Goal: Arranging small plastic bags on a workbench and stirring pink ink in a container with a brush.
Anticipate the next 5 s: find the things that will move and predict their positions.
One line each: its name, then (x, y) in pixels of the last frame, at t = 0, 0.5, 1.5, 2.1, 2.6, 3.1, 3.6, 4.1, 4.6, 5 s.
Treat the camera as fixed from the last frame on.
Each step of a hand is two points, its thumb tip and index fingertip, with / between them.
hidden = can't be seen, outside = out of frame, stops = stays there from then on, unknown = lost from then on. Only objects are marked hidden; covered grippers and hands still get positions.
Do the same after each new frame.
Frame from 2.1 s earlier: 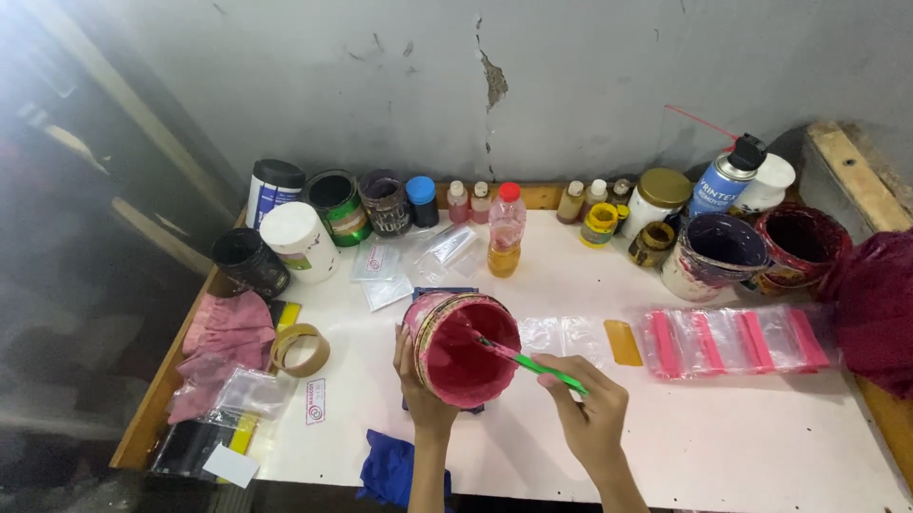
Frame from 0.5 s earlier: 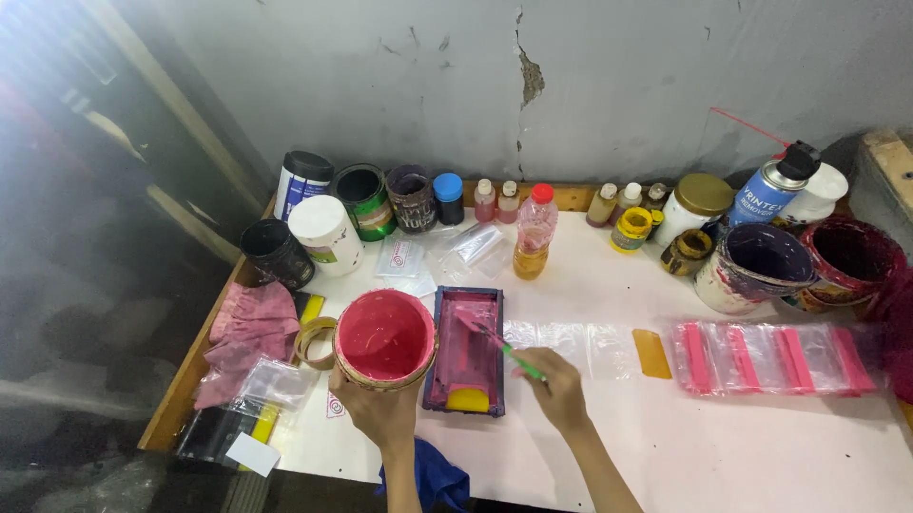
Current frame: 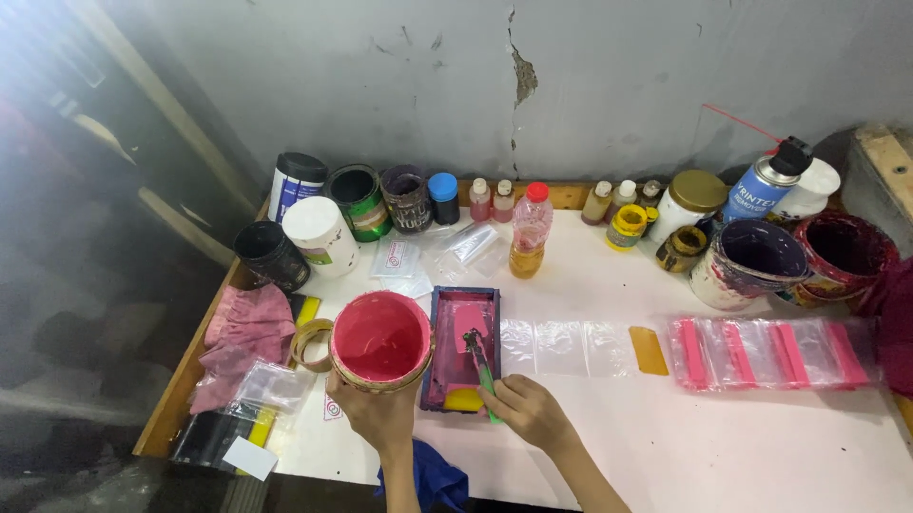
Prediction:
pink ink container: (381, 341) (385, 341) (437, 342) (418, 333) (391, 336) stops
green-handled ink spatula: (481, 362) (519, 339) (487, 378) (529, 325) (500, 344) (481, 366) (482, 369) (526, 327) (520, 332) (498, 347)
left hand: (423, 359)/(340, 348) (424, 360)/(342, 350) (440, 360)/(394, 339) (430, 354)/(375, 337) (420, 355)/(346, 345) stops
right hand: (478, 400)/(482, 392) (544, 381)/(540, 374) (502, 395)/(494, 374) (593, 328)/(572, 332) (516, 386)/(515, 364) (479, 406)/(483, 394) (482, 409)/(486, 398) (576, 338)/(561, 337) (565, 337)/(552, 340) (513, 384)/(508, 364)

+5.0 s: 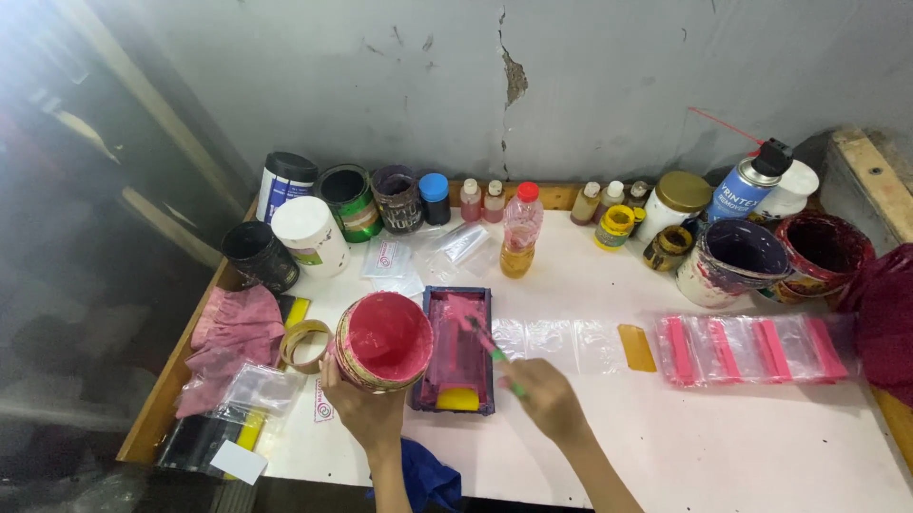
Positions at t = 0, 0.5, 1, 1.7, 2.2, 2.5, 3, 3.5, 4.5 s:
pink ink container: (381, 342) (380, 341) (382, 343) (403, 346) (420, 350) (400, 346) (370, 350) (376, 351) (378, 348)
green-handled ink spatula: (488, 346) (468, 364) (471, 369) (508, 371) (471, 376) (509, 352) (499, 342) stops
left hand: (414, 363)/(334, 352) (415, 365)/(333, 354) (413, 364)/(334, 352) (428, 367)/(357, 349) (430, 370)/(373, 351) (420, 367)/(357, 353) (401, 368)/(322, 365) (403, 369)/(327, 363) (406, 367)/(331, 359)
right hand: (503, 383)/(497, 363) (468, 402)/(471, 400) (475, 406)/(478, 404) (570, 393)/(552, 384) (497, 390)/(491, 378) (564, 359)/(547, 356) (521, 361)/(518, 348) stops

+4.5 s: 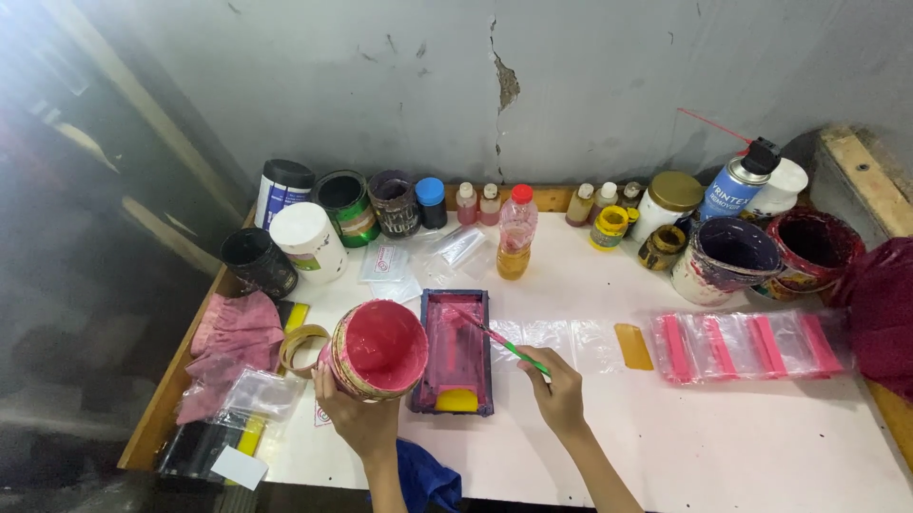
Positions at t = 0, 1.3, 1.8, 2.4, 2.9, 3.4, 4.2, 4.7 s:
pink ink container: (375, 351) (398, 354) (421, 357) (421, 352) (414, 351) (424, 350) (432, 347) (454, 349)
green-handled ink spatula: (496, 339) (529, 365) (491, 372) (497, 358) (502, 374) (501, 369) (515, 380) (503, 370)
left hand: (403, 370)/(328, 362) (415, 374)/(352, 362) (432, 374)/(377, 361) (431, 368)/(375, 357) (426, 365)/(376, 364) (436, 364)/(379, 358) (431, 360)/(389, 344) (445, 356)/(408, 341)
right hand: (522, 364)/(519, 348) (604, 395)/(581, 385) (514, 406)/(507, 387) (525, 386)/(517, 371) (545, 385)/(530, 382) (528, 398)/(522, 386) (556, 410)/(534, 392) (526, 394)/(501, 373)

